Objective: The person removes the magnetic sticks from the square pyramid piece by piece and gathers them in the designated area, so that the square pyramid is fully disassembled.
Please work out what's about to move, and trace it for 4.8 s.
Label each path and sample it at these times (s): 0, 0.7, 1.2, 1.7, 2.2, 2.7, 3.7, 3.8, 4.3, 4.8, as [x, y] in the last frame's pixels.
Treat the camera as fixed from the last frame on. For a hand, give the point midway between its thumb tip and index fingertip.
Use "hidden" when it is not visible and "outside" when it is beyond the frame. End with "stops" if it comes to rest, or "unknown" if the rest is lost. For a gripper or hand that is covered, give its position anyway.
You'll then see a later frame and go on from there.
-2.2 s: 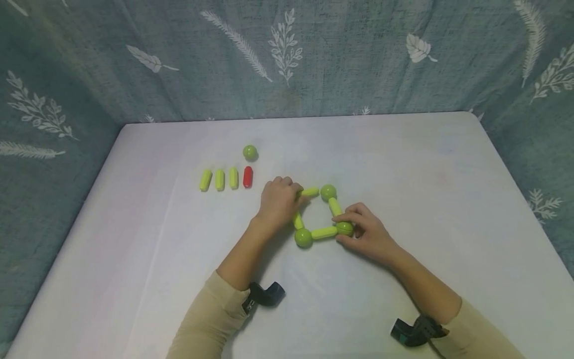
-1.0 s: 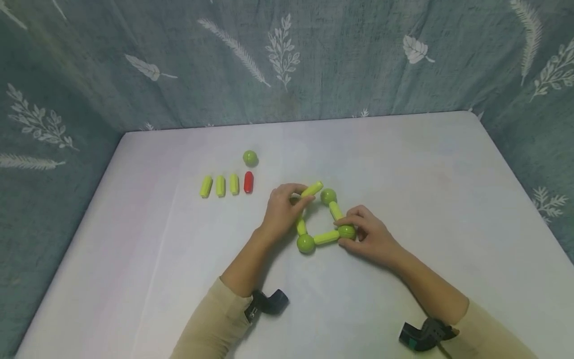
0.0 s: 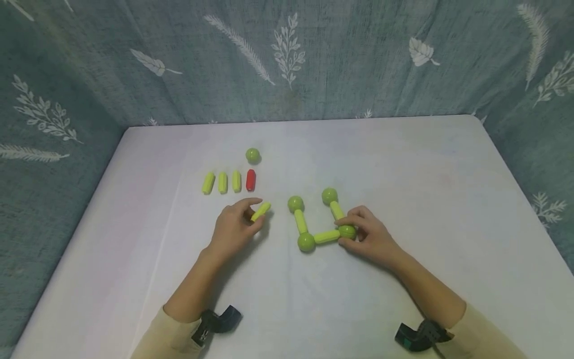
lime green magnetic stick: [261, 211] [247, 214] [245, 211] stops
green magnetic ball: [295, 204] [295, 204] [295, 204] [295, 204] [295, 204] [297, 203] [243, 160] [239, 156] stops
left hand: [257, 210] [245, 213] [243, 214] [244, 210] [274, 201] [296, 202] [240, 157] [237, 153] [228, 153] [228, 154]

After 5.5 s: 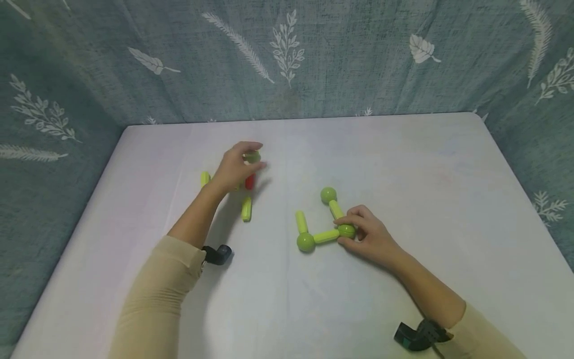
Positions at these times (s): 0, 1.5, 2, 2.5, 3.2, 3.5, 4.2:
green magnetic ball: [328, 195] [318, 177] [263, 146] [207, 147] [214, 156] [213, 156] [212, 161]
left hand: [257, 155] [317, 179] [261, 144] [204, 144] [208, 152] [206, 151] [237, 169]

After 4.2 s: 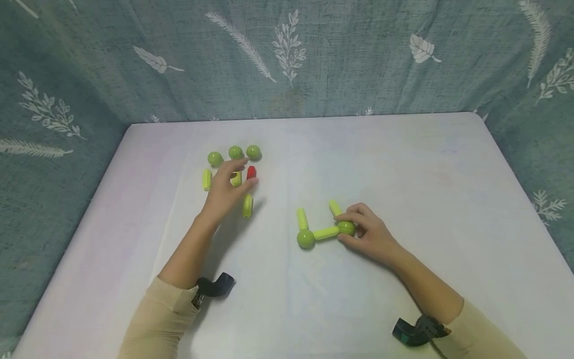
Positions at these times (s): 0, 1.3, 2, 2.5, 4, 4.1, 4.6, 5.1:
left hand: [239, 167] [215, 149] [209, 151] [206, 152] [212, 150] stops

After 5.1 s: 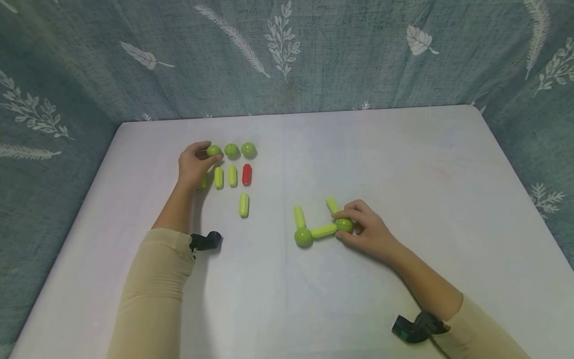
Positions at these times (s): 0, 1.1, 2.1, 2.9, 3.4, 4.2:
lime green magnetic stick: [334, 207] [334, 207] [315, 217] [303, 201] [299, 200] [295, 201]
green magnetic ball: [344, 225] [343, 226] [334, 219] [319, 195] [313, 195] [311, 196]
lime green magnetic stick: [324, 231] [324, 231] [328, 240] [325, 213] stops
green magnetic ball: [303, 237] [303, 237] [321, 261] [332, 232] stops
lime green magnetic stick: [300, 216] [300, 216] [301, 250] [313, 239] stops
left hand: [208, 150] [246, 183] [311, 215] [304, 200] [300, 199] [296, 199]

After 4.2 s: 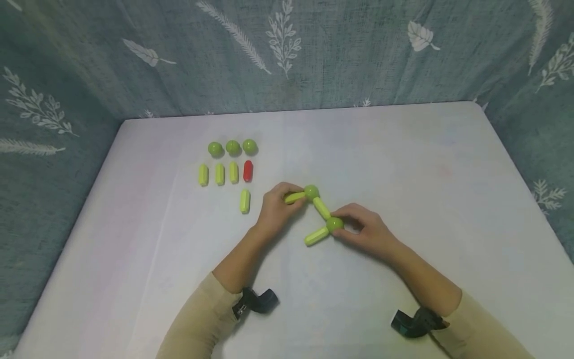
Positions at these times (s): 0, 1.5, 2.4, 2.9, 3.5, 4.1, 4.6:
lime green magnetic stick: [295, 197] [229, 202] stops
green magnetic ball: [311, 192] [310, 193] [308, 194] [296, 207] [293, 215] [293, 216] [283, 214]
lime green magnetic stick: [322, 208] [322, 208] [321, 208] [315, 216] [313, 218] [312, 218] [312, 225]
lime green magnetic stick: [317, 236] [316, 236] [318, 237] [325, 244] stops
left hand: [297, 195] [229, 201] [228, 198] [287, 206] [295, 216] [293, 218] [287, 213]

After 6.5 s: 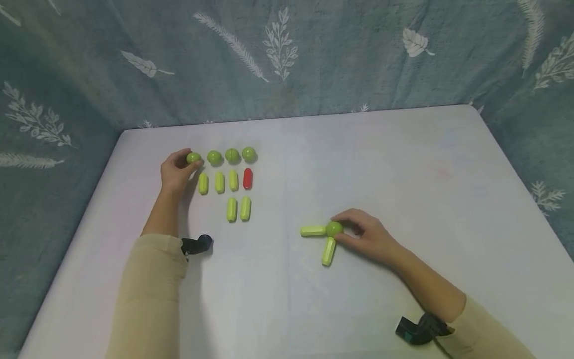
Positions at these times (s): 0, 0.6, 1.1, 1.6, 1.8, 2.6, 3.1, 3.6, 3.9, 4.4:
lime green magnetic stick: [313, 231] [313, 232] [313, 232] [314, 232] [313, 231] [313, 231] [313, 231] [309, 224] [295, 214] [236, 206]
left hand: [187, 155] [178, 165] [212, 191] [296, 221] [311, 230] [317, 232] [317, 232] [312, 225] [295, 214] [233, 204]

